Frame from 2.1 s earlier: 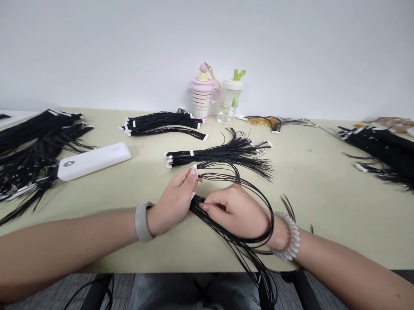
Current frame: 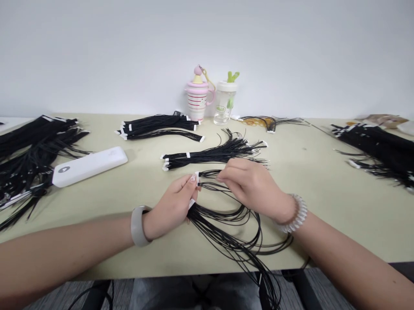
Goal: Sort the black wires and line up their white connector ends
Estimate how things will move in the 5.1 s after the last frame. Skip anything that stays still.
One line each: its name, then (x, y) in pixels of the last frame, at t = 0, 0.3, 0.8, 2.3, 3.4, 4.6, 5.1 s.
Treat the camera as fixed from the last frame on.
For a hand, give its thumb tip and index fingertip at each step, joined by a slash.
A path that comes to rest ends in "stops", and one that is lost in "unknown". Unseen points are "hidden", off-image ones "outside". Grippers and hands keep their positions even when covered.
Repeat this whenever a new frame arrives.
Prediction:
looped black wire harness with white connectors: (230, 222) (229, 226) (231, 224) (230, 232) (230, 214) (230, 223) (229, 225)
left hand: (198, 176)/(193, 199) (202, 180)/(196, 203) (201, 177)/(194, 200) (193, 171)/(190, 190) (194, 173)/(191, 193) (200, 177)/(195, 197) (202, 180)/(195, 198)
right hand: (224, 178)/(220, 183) (219, 182)/(219, 188) (217, 187)/(225, 179) (205, 205)/(214, 214) (298, 120)/(298, 103) (218, 178)/(219, 189) (215, 181)/(216, 188)

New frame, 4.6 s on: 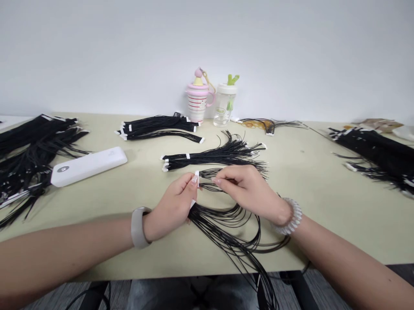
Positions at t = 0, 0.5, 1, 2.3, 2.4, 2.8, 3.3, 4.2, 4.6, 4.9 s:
looped black wire harness with white connectors: (229, 224) (228, 226) (226, 217) (228, 234) (228, 235) (230, 232) (230, 234) (230, 218) (228, 223) (227, 223)
right hand: (217, 180)/(219, 190) (214, 182)/(215, 189) (240, 197)/(274, 201) (202, 209)/(221, 221) (207, 210)/(217, 222) (215, 212)/(228, 223) (209, 211)/(228, 224) (261, 144)/(256, 131) (221, 179)/(222, 185) (218, 178)/(222, 183)

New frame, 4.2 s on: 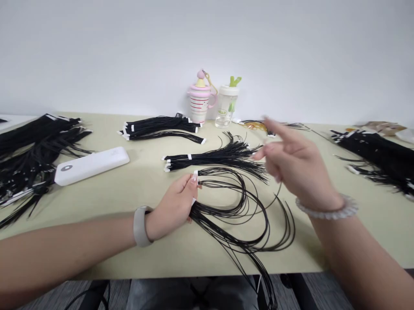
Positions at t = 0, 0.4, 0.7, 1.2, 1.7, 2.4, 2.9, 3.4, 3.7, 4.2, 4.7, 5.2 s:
looped black wire harness with white connectors: (232, 219) (229, 224) (228, 223) (228, 224) (229, 226) (229, 228) (232, 224) (230, 230) (229, 234) (230, 217) (230, 218) (228, 220)
left hand: (198, 176)/(194, 196) (199, 176)/(195, 197) (200, 176)/(194, 198) (201, 178)/(195, 199) (204, 180)/(196, 201) (204, 184)/(197, 204) (201, 179)/(196, 199) (195, 171)/(192, 193) (195, 173)/(192, 193) (197, 174)/(196, 193) (198, 176)/(197, 196) (197, 177)/(194, 197)
right hand: (263, 145)/(258, 133) (222, 179)/(223, 185) (219, 179)/(223, 184) (223, 180)/(221, 183) (221, 186)/(220, 189) (222, 189)/(222, 195) (221, 187)/(230, 182) (212, 216)/(231, 229) (204, 210)/(218, 222) (247, 173)/(252, 181) (262, 144)/(267, 118) (227, 178)/(230, 186)

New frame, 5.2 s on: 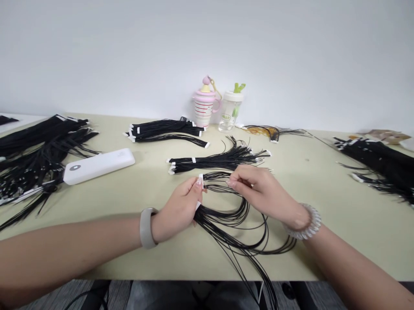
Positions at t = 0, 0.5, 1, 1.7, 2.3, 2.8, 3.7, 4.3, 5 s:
looped black wire harness with white connectors: (233, 224) (232, 224) (233, 224) (233, 225) (234, 230) (233, 233) (234, 236) (235, 238) (235, 234)
left hand: (203, 180)/(199, 200) (204, 180)/(201, 200) (205, 181)/(201, 201) (205, 181)/(201, 202) (211, 185)/(203, 202) (209, 186)/(202, 203) (213, 192)/(205, 207) (212, 193)/(206, 208) (211, 188)/(204, 207)
right hand: (232, 182)/(235, 190) (230, 181)/(235, 190) (232, 179)/(242, 191) (231, 180)/(240, 192) (220, 189)/(220, 194) (224, 193)/(227, 199) (217, 193)/(223, 197) (219, 190)/(220, 196) (214, 186)/(220, 197)

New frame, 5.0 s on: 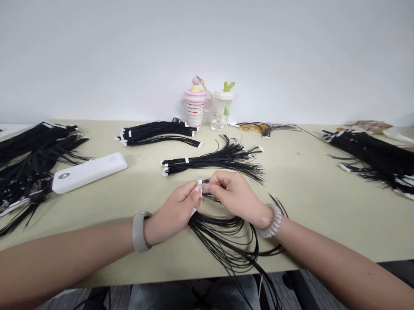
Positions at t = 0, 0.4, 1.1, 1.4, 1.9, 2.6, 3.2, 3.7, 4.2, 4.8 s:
looped black wire harness with white connectors: (228, 231) (228, 224) (226, 228) (226, 231) (227, 224) (228, 219) (227, 227) (227, 230) (226, 226) (228, 231)
left hand: (203, 187)/(197, 206) (201, 182)/(195, 202) (189, 174)/(189, 193) (191, 174)/(189, 194) (192, 175)/(190, 195) (194, 178)/(191, 200) (198, 182)/(195, 203) (201, 185)/(196, 206) (191, 173)/(191, 191) (194, 174)/(193, 192)
right hand: (206, 185)/(213, 195) (208, 185)/(217, 190) (207, 213)/(229, 223) (201, 210)/(219, 223) (230, 201)/(236, 210) (224, 176)/(225, 179) (213, 186)/(211, 190) (211, 189)/(210, 194) (221, 212)/(247, 217) (218, 210)/(223, 221)

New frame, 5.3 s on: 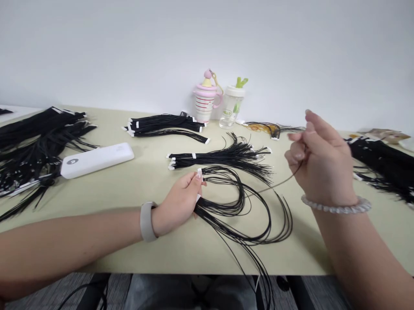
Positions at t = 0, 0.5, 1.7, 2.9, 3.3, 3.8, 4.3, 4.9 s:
looped black wire harness with white connectors: (235, 215) (233, 222) (232, 226) (233, 231) (233, 222) (234, 227) (234, 236) (234, 234)
left hand: (203, 172)/(202, 190) (205, 176)/(201, 197) (208, 178)/(201, 201) (210, 183)/(204, 202) (204, 175)/(200, 195) (200, 170)/(199, 189) stops
right hand: (296, 131)/(299, 116) (225, 181)/(223, 188) (230, 185)/(224, 189) (226, 189)/(223, 193) (227, 188)/(233, 185) (227, 214)/(249, 223) (210, 209)/(228, 222) (208, 209)/(226, 223)

